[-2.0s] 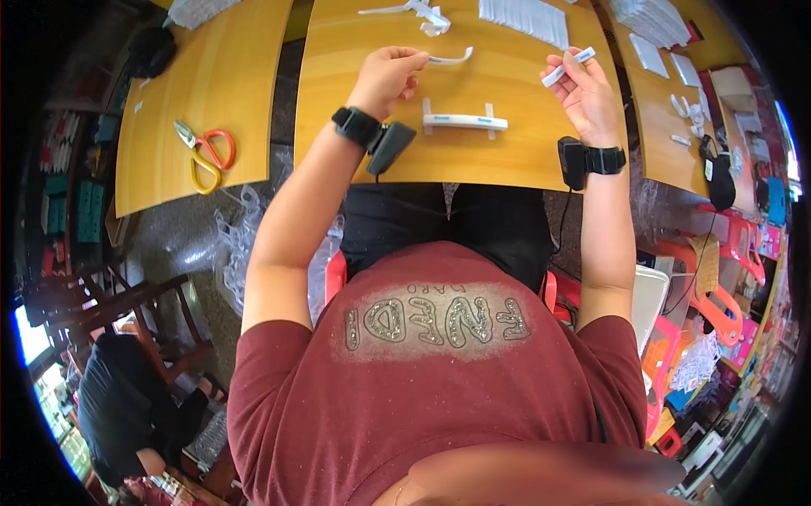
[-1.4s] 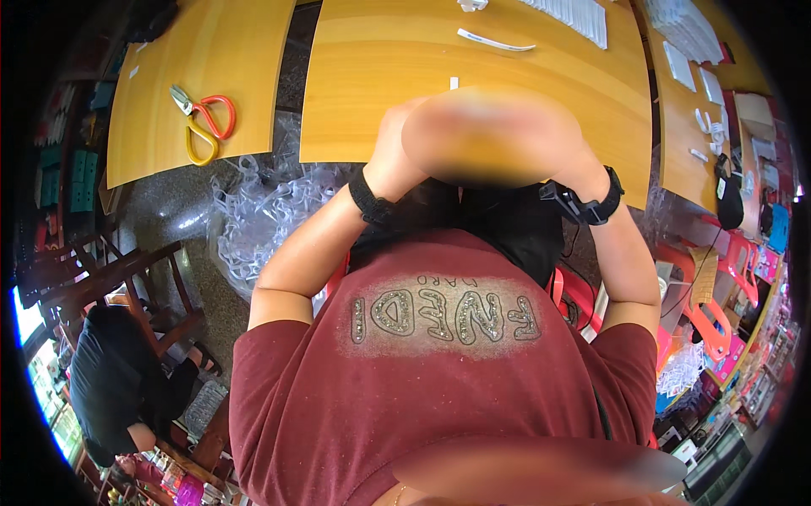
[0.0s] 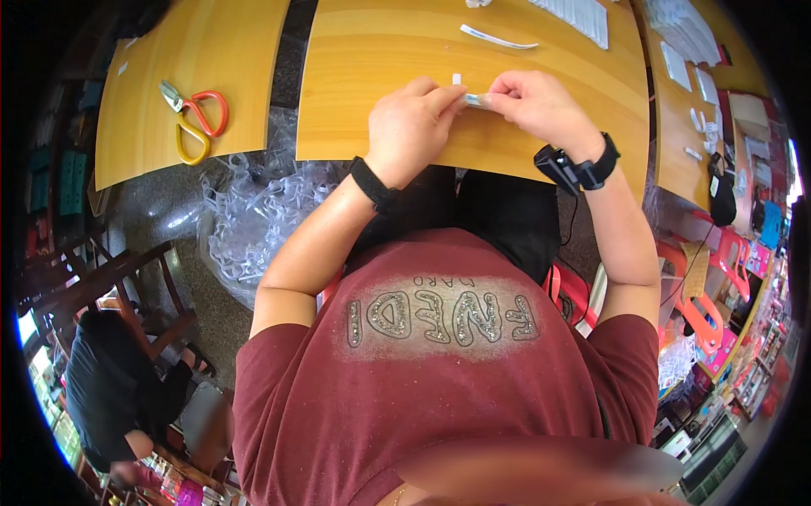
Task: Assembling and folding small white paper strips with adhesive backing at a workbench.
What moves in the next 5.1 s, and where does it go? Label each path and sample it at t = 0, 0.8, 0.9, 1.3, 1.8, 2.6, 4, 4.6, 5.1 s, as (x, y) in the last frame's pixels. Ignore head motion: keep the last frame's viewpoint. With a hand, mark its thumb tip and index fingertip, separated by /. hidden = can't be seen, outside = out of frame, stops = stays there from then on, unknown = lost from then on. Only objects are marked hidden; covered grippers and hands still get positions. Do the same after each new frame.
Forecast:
white paper strip with blue print: (498, 40) (498, 40) (498, 40) (497, 47) (490, 100) (486, 101) (498, 101) (505, 107) (505, 107)
tangled bunch of white paper strips: (478, 3) (478, 3) (478, 3) (478, 3) (478, 3) (478, 3) (478, 3) outside (475, 7)
left hand: (460, 105)/(460, 93) (456, 104)/(454, 91) (456, 105)/(452, 86) (451, 106)/(447, 90) (449, 113)/(450, 103) (454, 109)/(452, 96) (452, 105)/(451, 92) (464, 4)/outside outside
right hand: (494, 96)/(498, 104) (533, 90)/(535, 90) (524, 67)/(527, 61) (506, 54)/(501, 47) (491, 97)/(492, 102) (486, 97)/(491, 104) (526, 93)/(527, 76) (469, 16)/(466, 11) (500, 13)/outside

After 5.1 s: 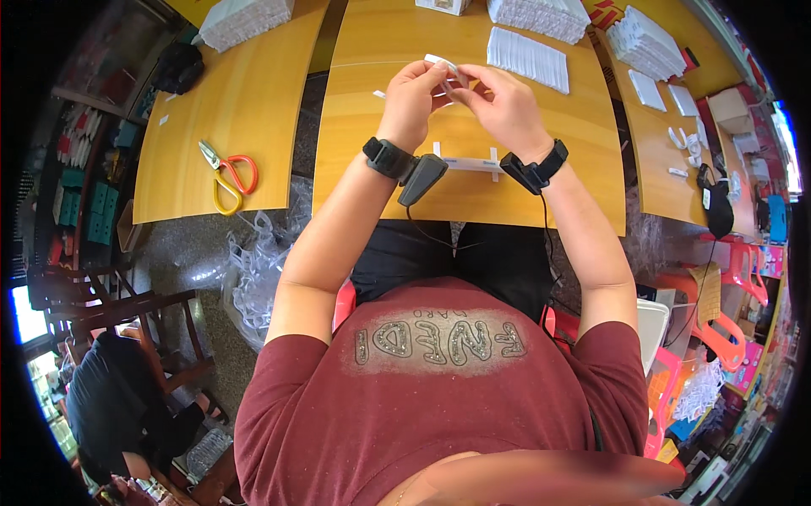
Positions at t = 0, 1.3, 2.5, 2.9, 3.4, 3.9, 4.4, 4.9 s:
tangled bunch of white paper strips: (444, 83) (486, 118) (538, 119) stops
white paper strip with blue print: hidden (472, 67) (446, 62) (468, 82) (468, 142) (456, 161) stops
left hand: (441, 64)/(451, 70) (419, 30)/(441, 36) (405, 36)/(429, 37) (467, 102)/(479, 109) (468, 148)/(462, 151) (436, 177)/(439, 164) (438, 178)/(440, 165) (447, 167)/(448, 157)
right hand: (468, 83)/(466, 71) (475, 87)/(480, 72) (468, 75)/(467, 61) (491, 81)/(489, 75) (487, 141)/(485, 138) (467, 158)/(472, 162) (464, 156)/(472, 161) (476, 158)/(479, 161)

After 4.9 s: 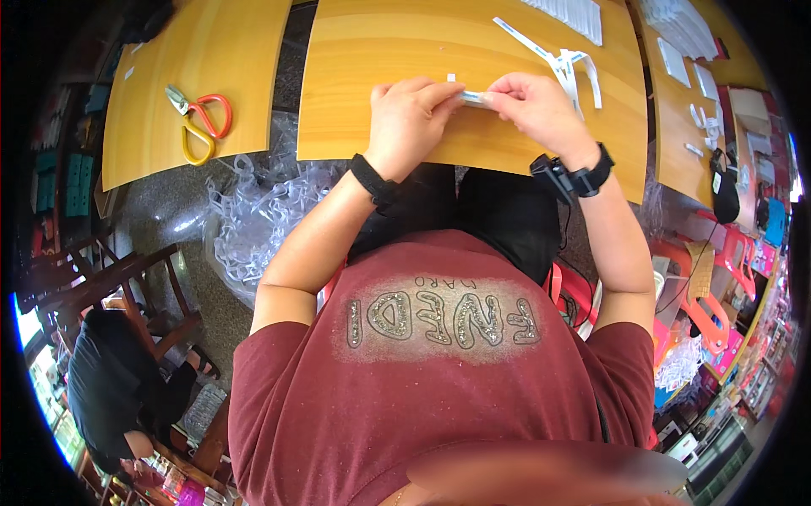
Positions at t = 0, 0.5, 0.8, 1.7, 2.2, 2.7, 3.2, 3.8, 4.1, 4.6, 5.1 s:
tangled bunch of white paper strips: (563, 63) (563, 63) (563, 63) (563, 63) (563, 63) (551, 75) (583, 85) (561, 71) (566, 69) (575, 59) (575, 59)
white paper strip with blue print: hidden hidden hidden hidden hidden hidden hidden hidden (508, 7) (541, 24) (519, 61)
left hand: (458, 103)/(459, 92) (455, 100)/(455, 90) (453, 101)/(452, 94) (478, 106)/(473, 94) (486, 96)/(488, 71) (528, 50)/(521, 44) (554, 61)/(566, 48) (545, 42)/(551, 39) outside (498, 46)/(520, 46) (513, 45)/(513, 34)
right hand: (492, 96)/(493, 99) (530, 105)/(529, 106) (528, 109)/(528, 104) (515, 117)/(518, 103) (535, 104)/(539, 87) (541, 70)/(544, 55) (563, 69)/(556, 66) (547, 56)/(544, 48) (559, 55)/(557, 45) (555, 25)/(520, 37) (521, 75)/(507, 82)

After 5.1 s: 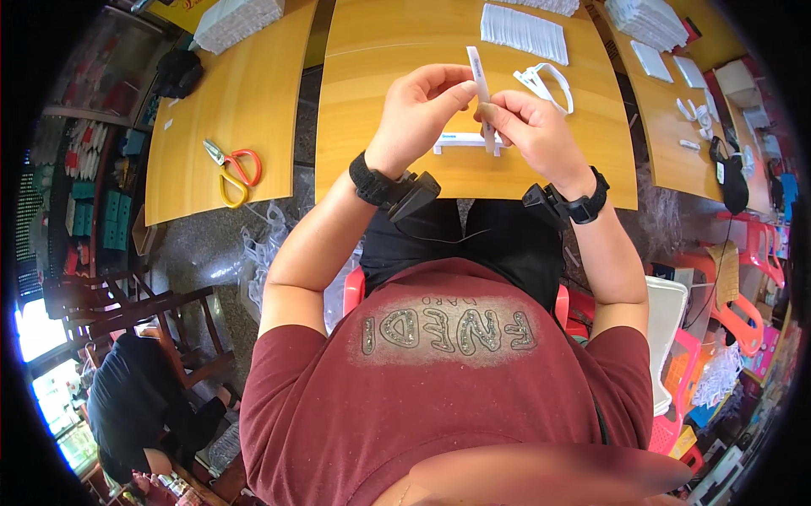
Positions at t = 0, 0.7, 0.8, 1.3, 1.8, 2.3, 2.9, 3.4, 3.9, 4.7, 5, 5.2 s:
tangled bunch of white paper strips: (544, 83) (544, 83) (544, 83) (544, 83) (544, 83) (544, 83) (544, 83) (491, 62) (490, 46) (485, 50) (485, 38) (458, 39)
white paper strip with blue print: (483, 96) (470, 133) (470, 134) (466, 136) (466, 138) (477, 135) stops
left hand: (471, 84)/(474, 74) (430, 135)/(431, 126) (428, 140)/(431, 130) (435, 154)/(440, 141) (441, 152)/(441, 139) (446, 143)/(446, 134) (443, 143)/(441, 132) (473, 75)/(478, 83) (475, 43)/(480, 55) (481, 37)/(480, 46) (484, 37)/(479, 44) (439, 22)/(445, 30)
right hand: (485, 109)/(477, 118) (477, 123)/(477, 129) (476, 126)/(477, 132) (470, 133)/(475, 138) (471, 133)/(475, 138) (507, 131)/(510, 137) (524, 124)/(532, 128) (499, 85)/(496, 77) (483, 62)/(488, 70) (491, 34)/(495, 19) (495, 42)/(497, 29) (497, 52)/(499, 51)

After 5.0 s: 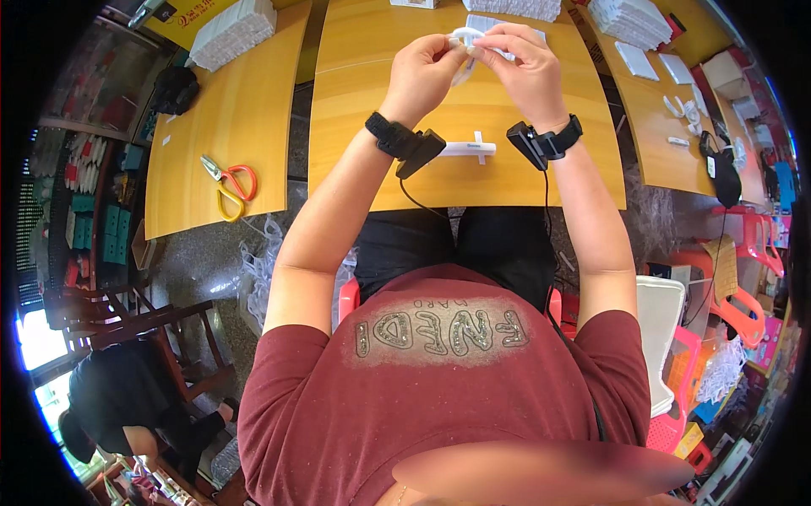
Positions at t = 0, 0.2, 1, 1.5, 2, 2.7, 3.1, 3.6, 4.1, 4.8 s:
tangled bunch of white paper strips: (464, 51) (438, 53) (459, 91) stops
white paper strip with blue print: hidden hidden (450, 42) (420, 50) (434, 51) (447, 146) (444, 145) (443, 147) (452, 144) (455, 145)
left hand: (464, 49)/(460, 56) (422, 36)/(427, 44) (443, 48)/(450, 48) (382, 21)/(407, 15) (399, 37)/(433, 28) (416, 162)/(417, 148) (423, 168)/(426, 152) (426, 169)/(428, 152) (429, 154)/(431, 145) (428, 157)/(427, 147)
right hand: (475, 53)/(475, 41) (476, 64)/(478, 62) (459, 50)/(459, 45) (488, 55)/(491, 53) (453, 60)/(455, 56) (462, 143)/(465, 152) (451, 142)/(459, 152) (451, 143)/(461, 154) (483, 139)/(488, 147) (500, 140)/(511, 146)

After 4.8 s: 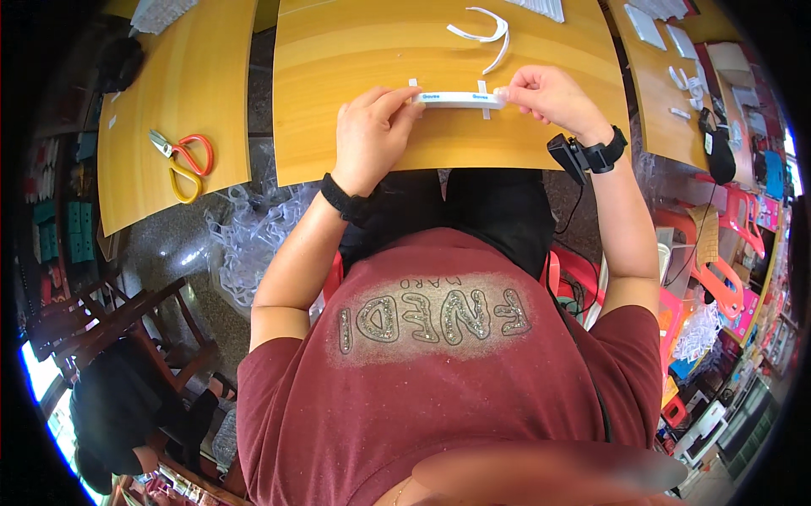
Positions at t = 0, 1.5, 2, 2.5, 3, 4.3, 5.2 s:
tangled bunch of white paper strips: (487, 35) (487, 35) (487, 35) (487, 35) (487, 35) (412, 25) outside
white paper strip with blue print: (502, 53) (507, 71) (449, 95) (448, 94) (446, 97) (461, 97) (461, 97)
left hand: (420, 107)/(418, 96) (420, 42)/(420, 49) (413, 119)/(414, 103) (419, 121)/(419, 104) (426, 105)/(425, 90) (407, 26)/(414, 35) outside
right hand: (503, 92)/(514, 99) (517, 74)/(505, 76) (445, 91)/(452, 99) (441, 92)/(453, 99) (453, 90)/(466, 97) (440, 45)/(436, 37) (473, 25)/(473, 12)

